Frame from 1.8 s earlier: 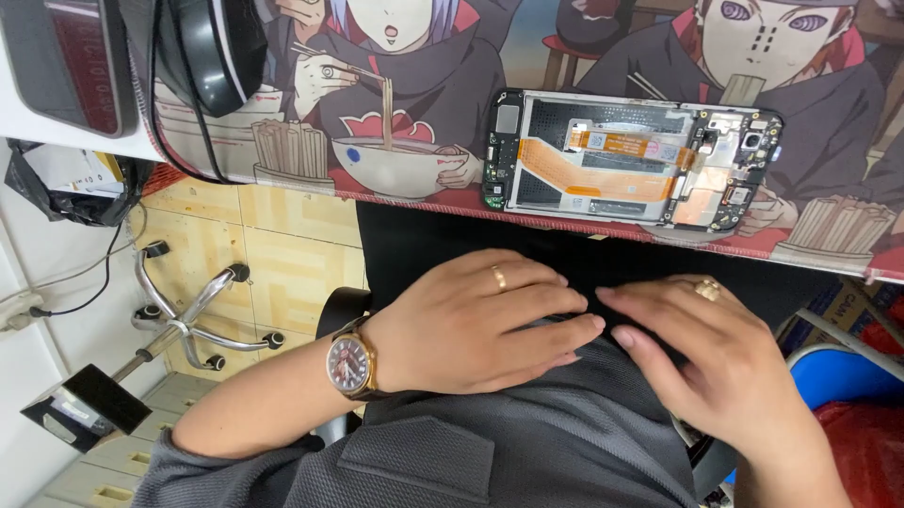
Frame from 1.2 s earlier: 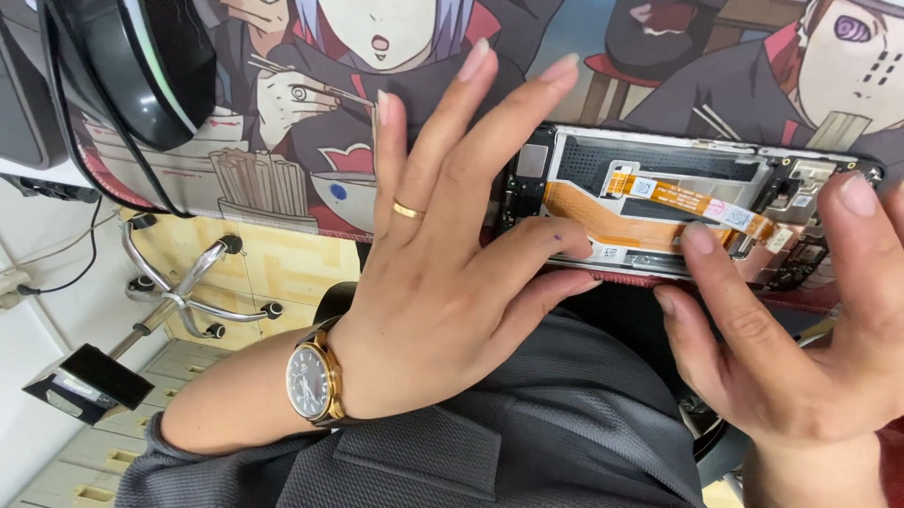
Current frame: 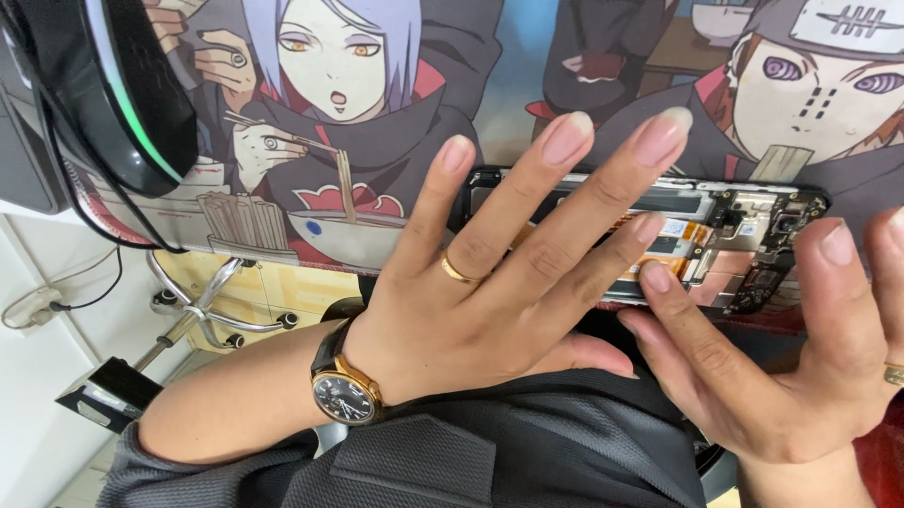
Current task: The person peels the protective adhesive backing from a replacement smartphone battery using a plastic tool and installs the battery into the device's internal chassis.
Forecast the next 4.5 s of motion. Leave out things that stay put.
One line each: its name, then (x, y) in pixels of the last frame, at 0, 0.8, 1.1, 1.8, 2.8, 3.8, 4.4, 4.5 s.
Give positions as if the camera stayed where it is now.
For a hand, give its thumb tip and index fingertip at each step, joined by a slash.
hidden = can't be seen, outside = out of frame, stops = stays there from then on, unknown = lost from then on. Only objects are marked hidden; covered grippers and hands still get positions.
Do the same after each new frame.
narrow orange flex cable: (672, 230) (669, 259) (617, 262) (610, 273) (611, 276) (613, 283) (613, 281) (601, 273)
left hand: (654, 397)/(652, 220) (664, 261)/(675, 207) (668, 399)/(664, 252) (648, 417)/(656, 260) (649, 400)/(658, 268) (655, 401)/(663, 275) (644, 436)/(664, 274) (633, 363)/(648, 261)
right hand: (634, 317)/(665, 273) (673, 351)/(690, 308) (773, 304)/(695, 366) (754, 312)/(596, 336) (675, 361)/(697, 294) (679, 367)/(689, 304) (688, 355)/(701, 307) (703, 371)/(722, 317)

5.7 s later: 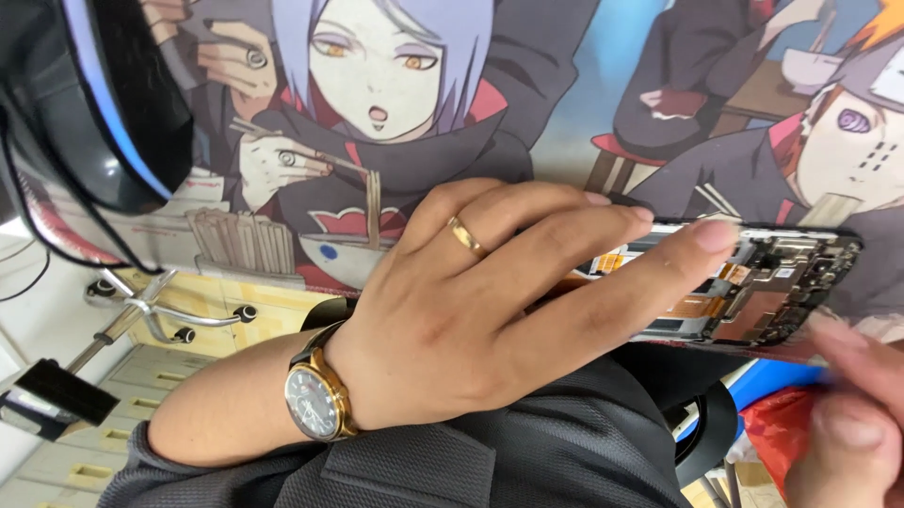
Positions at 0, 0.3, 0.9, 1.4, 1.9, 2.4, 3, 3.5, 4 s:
narrow orange flex cable: (629, 264) (677, 282) (656, 284) (607, 285) hidden hidden (643, 299) (630, 299) (633, 302)
left hand: (652, 263)/(711, 231) (618, 284)/(638, 283) (654, 273)/(647, 272) (662, 245)/(664, 312) (750, 257)/(671, 295) (763, 312)/(640, 300) (563, 271)/(597, 262) (593, 288)/(629, 246) (626, 299)/(664, 198)
right hand: (844, 400)/(821, 330) (677, 402)/(758, 299) (626, 358)/(691, 304) (613, 361)/(664, 312) (616, 357)/(634, 309) (658, 356)/(693, 302) (661, 321)/(674, 320) (663, 309)/(686, 333) (669, 300)/(684, 341)

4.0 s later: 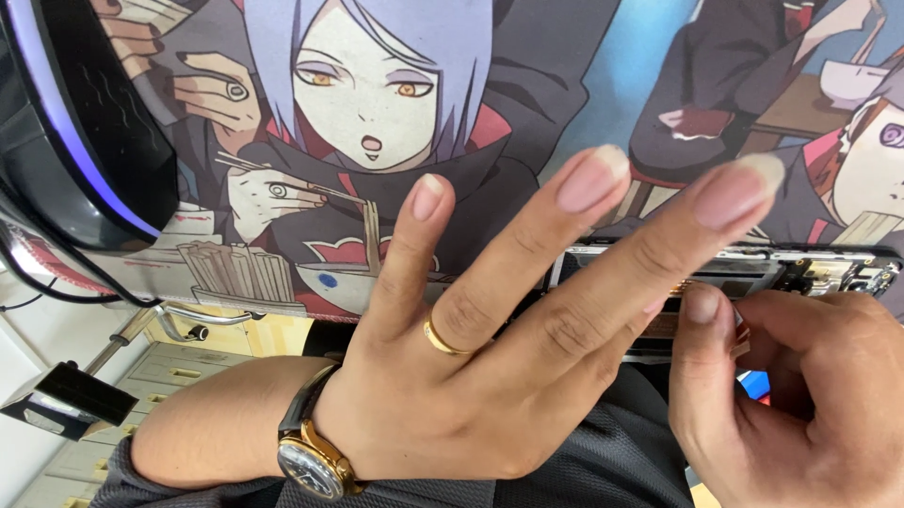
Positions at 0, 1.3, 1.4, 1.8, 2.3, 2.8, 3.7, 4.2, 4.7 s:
narrow orange flex cable: (678, 289) (789, 302) (773, 309) (730, 328) (577, 312) (576, 307) (677, 287) (644, 286) (633, 291)
left hand: (685, 287)/(723, 172) (722, 329)/(776, 216) (734, 335)/(781, 226) (760, 335)/(798, 236) (743, 350)/(773, 252) (736, 343)/(760, 252) (707, 417)/(709, 275) (712, 370)/(777, 282) (680, 397)/(762, 288)
right hand: (711, 285)/(729, 329) (725, 337)/(808, 361) (736, 353)/(784, 355) (711, 342)/(771, 328) (719, 371)/(734, 335) (704, 365)/(733, 328) (720, 345)/(730, 286) (757, 404)/(731, 299) (730, 374)/(718, 315)

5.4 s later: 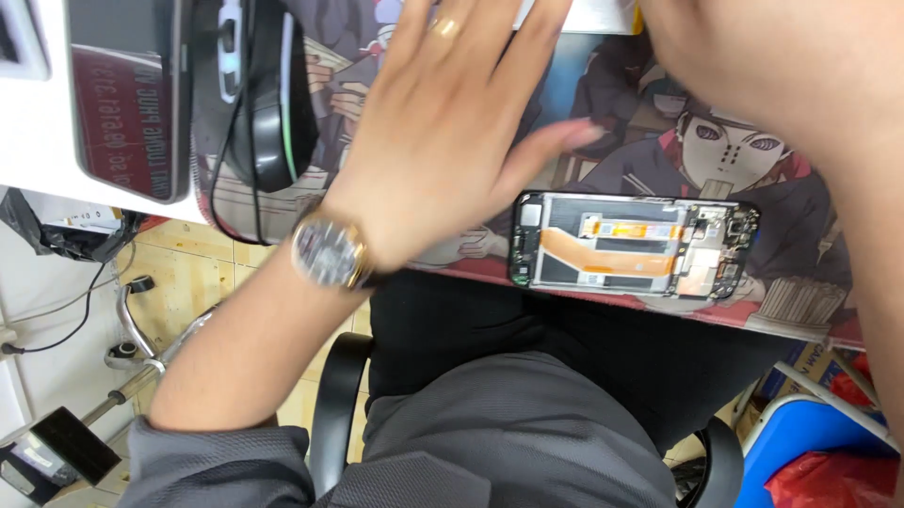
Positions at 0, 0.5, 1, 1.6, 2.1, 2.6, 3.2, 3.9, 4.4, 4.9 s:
silver phone battery with yellow edges: (596, 14) hidden hidden (699, 341) (796, 343) (777, 284) (812, 279) (787, 272) (768, 274) (783, 283)
teal plastic pry tool: hidden hidden hidden hidden outside outside (820, 393) (864, 407) (748, 364) (773, 383)

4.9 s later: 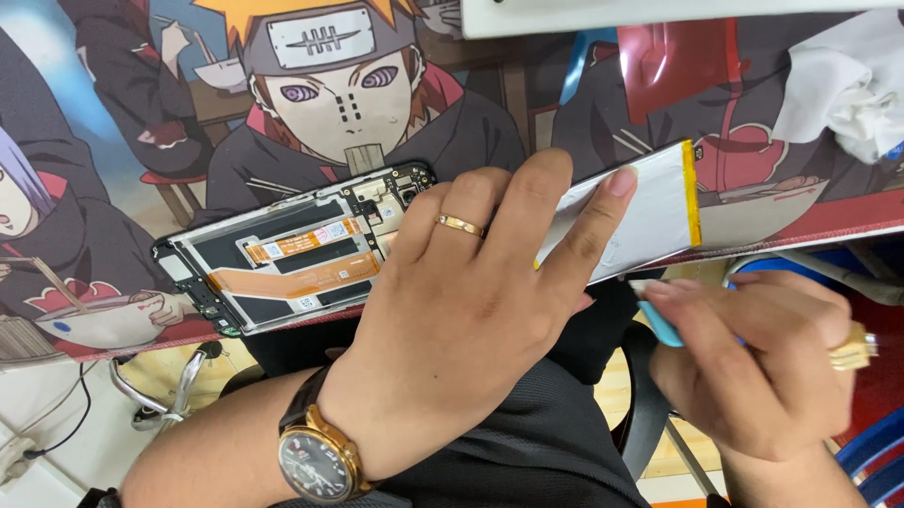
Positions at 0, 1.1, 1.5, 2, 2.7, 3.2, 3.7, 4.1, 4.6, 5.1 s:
silver phone battery with yellow edges: (624, 214) (575, 204) (581, 196) (570, 204) (552, 199) (547, 181) (553, 165) (559, 168) (588, 181) (615, 174)
teal plastic pry tool: (660, 322) (528, 290) (552, 285) (570, 290) (580, 316) (547, 266) (566, 205) (607, 192) (697, 143) (876, 128)
left hand: (578, 263)/(630, 167) (498, 174)/(505, 117) (518, 176)/(520, 167) (521, 186)/(516, 148) (506, 171)/(501, 156) (471, 187)/(491, 196) (483, 195)/(483, 189) (474, 185)/(475, 195) (498, 196)/(489, 200) (567, 209)/(596, 169)
right hand: (711, 297)/(666, 286) (575, 260)/(542, 253) (594, 246)/(565, 248) (596, 249)/(570, 252) (621, 295)/(572, 279) (582, 244)/(542, 230) (548, 199)/(571, 189) (578, 180)/(608, 186) (667, 124)/(693, 152) (854, 122)/(873, 90)

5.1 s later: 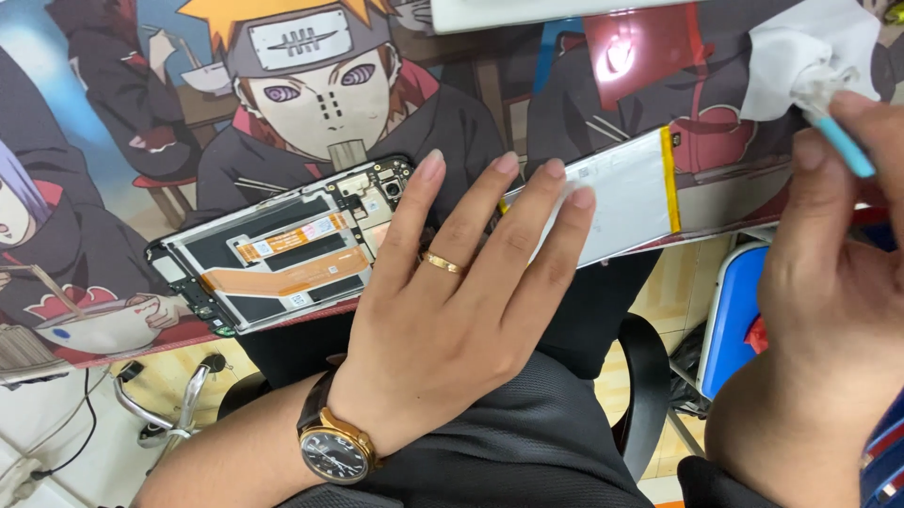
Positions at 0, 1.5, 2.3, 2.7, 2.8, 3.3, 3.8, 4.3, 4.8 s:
silver phone battery with yellow edges: (600, 200) (568, 214) (580, 252) (530, 311) (512, 309) (481, 312) (476, 337) (580, 305) (535, 213)
left hand: (557, 234)/(582, 196) (557, 274)/(523, 163) (507, 245)/(517, 245) (481, 345)/(445, 337) (463, 336)/(429, 336) (425, 339)/(419, 338) (390, 375)/(382, 391) (311, 396)/(308, 328) (395, 335)/(367, 310)
right hand: (823, 139)/(838, 108) (831, 196)/(838, 136) (597, 267)/(603, 224) (675, 348)/(589, 272) (573, 326)/(539, 294) (524, 355)/(485, 290) (534, 333)/(515, 312) (597, 309)/(578, 298) (570, 182)/(578, 156)

